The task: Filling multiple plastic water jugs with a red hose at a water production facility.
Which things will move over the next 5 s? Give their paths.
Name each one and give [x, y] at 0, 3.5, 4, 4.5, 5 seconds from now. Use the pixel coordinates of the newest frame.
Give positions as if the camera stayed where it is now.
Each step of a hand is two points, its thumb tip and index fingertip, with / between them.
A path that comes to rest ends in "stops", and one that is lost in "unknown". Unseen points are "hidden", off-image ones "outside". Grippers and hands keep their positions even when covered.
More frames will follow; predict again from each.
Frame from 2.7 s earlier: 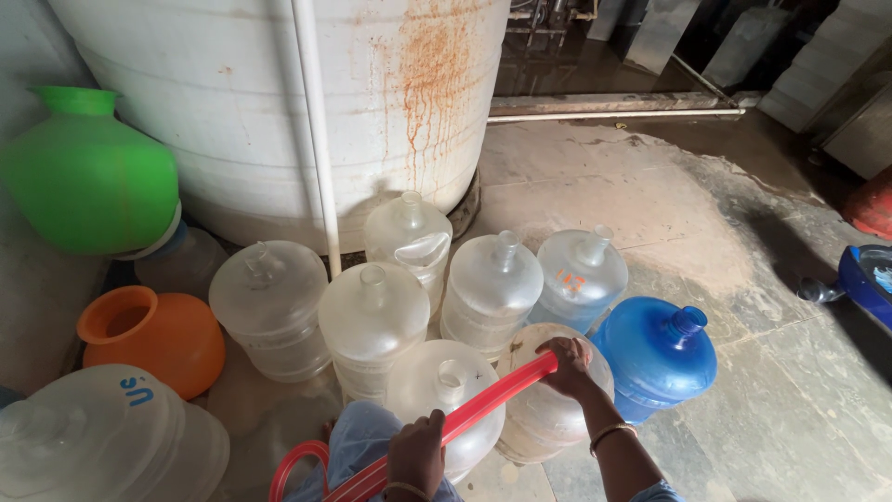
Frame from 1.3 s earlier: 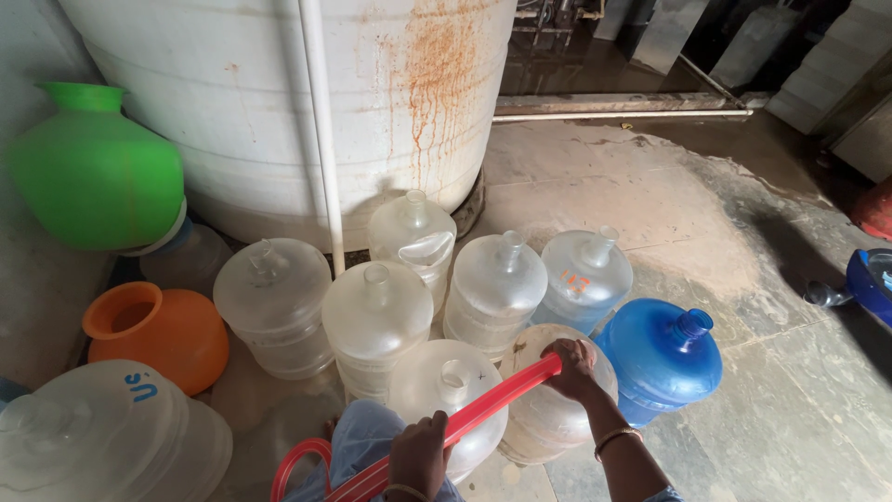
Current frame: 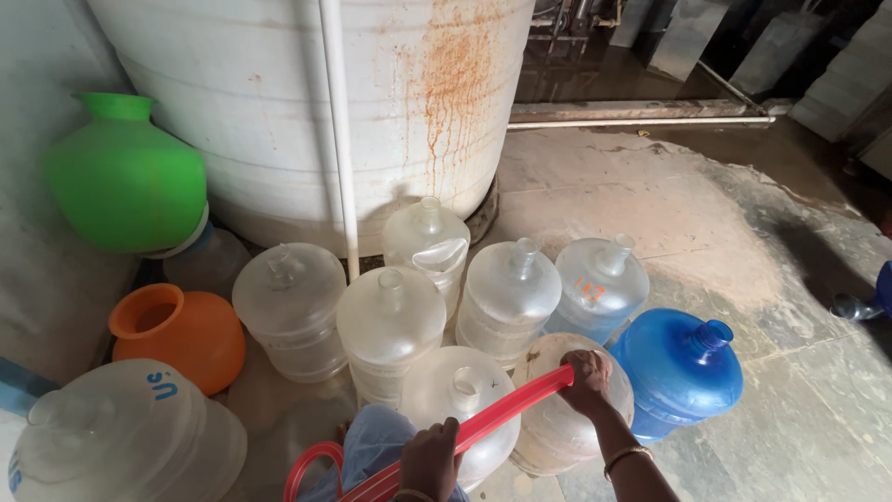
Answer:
red hose: [499, 411] hidden hidden [504, 437] [503, 438]

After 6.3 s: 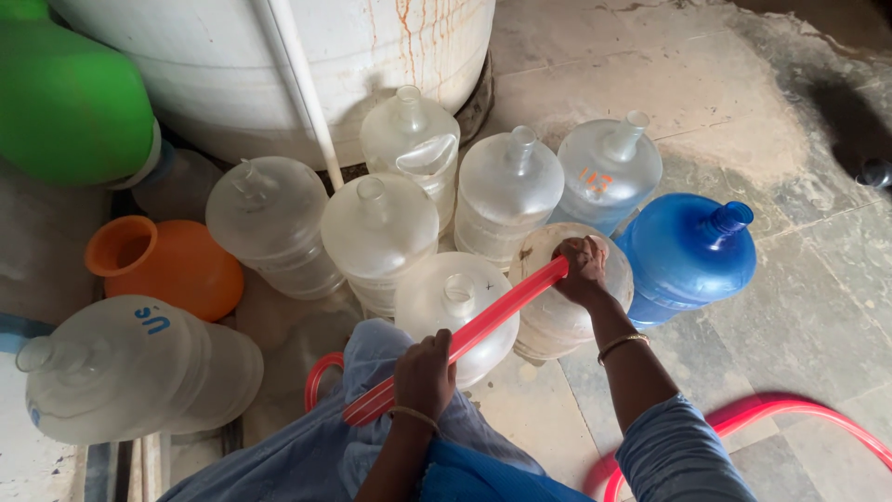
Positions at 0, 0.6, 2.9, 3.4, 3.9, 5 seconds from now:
right hand: [549, 277]/[555, 260] [548, 278]/[554, 260] [562, 280]/[568, 264] [561, 283]/[562, 268] [562, 281]/[569, 271] [566, 286]/[575, 279]

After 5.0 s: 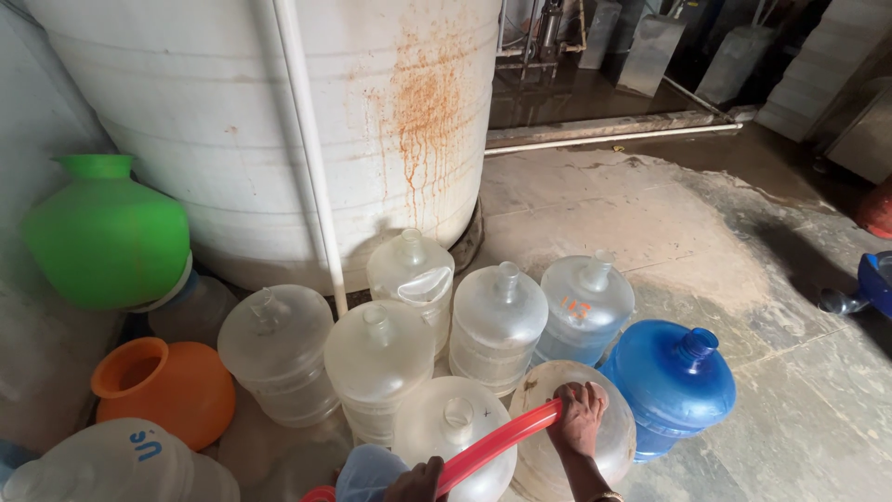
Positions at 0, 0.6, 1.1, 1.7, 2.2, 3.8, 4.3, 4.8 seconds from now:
red hose: [491, 445] [492, 444] [488, 448] [492, 448] [487, 404] hidden hidden [488, 331]
left hand: [443, 487]/[437, 470] [442, 483]/[436, 469] [440, 489]/[434, 472] [441, 495]/[438, 469] [452, 457]/[426, 438] unknown
right hand: [550, 403]/[558, 395] [550, 405]/[558, 396] [550, 404]/[558, 395] [553, 403]/[559, 396] [538, 333]/[555, 338] unknown

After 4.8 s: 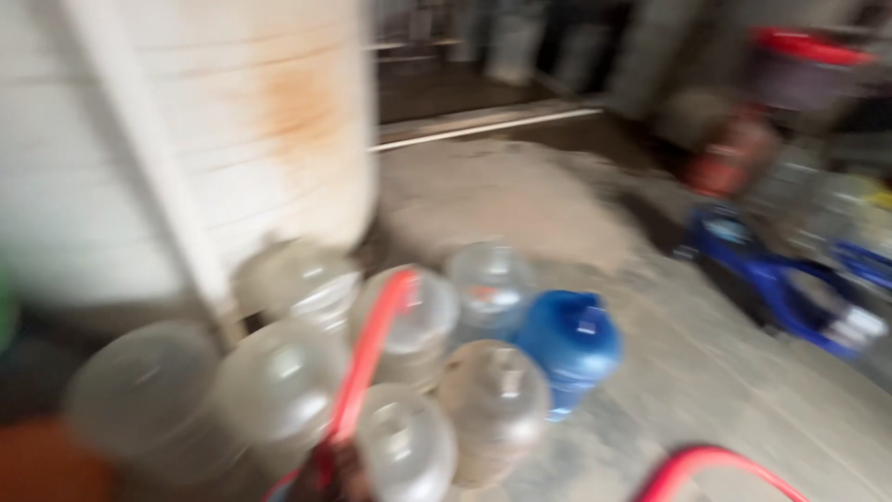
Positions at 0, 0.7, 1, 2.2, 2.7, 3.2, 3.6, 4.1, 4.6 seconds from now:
red hose: [362, 370] [309, 401] [295, 371] [351, 394] [358, 417] [353, 437] [348, 437] [339, 441] [336, 443]
left hand: [361, 501]/[353, 476] [305, 480]/[288, 472] [292, 412]/[266, 391] [358, 430]/[328, 415] [352, 470]/[326, 457] [339, 482]/[319, 468] [328, 482]/[312, 480] [324, 484]/[305, 483] [322, 488]/[303, 484]
right hand: [365, 497]/[377, 471] [310, 463]/[291, 483] [314, 444]/[276, 437] [372, 341]/[339, 359] [364, 336]/[366, 346] [373, 355]/[372, 365] [368, 356]/[367, 366] [354, 363]/[358, 371] [349, 372]/[354, 373]

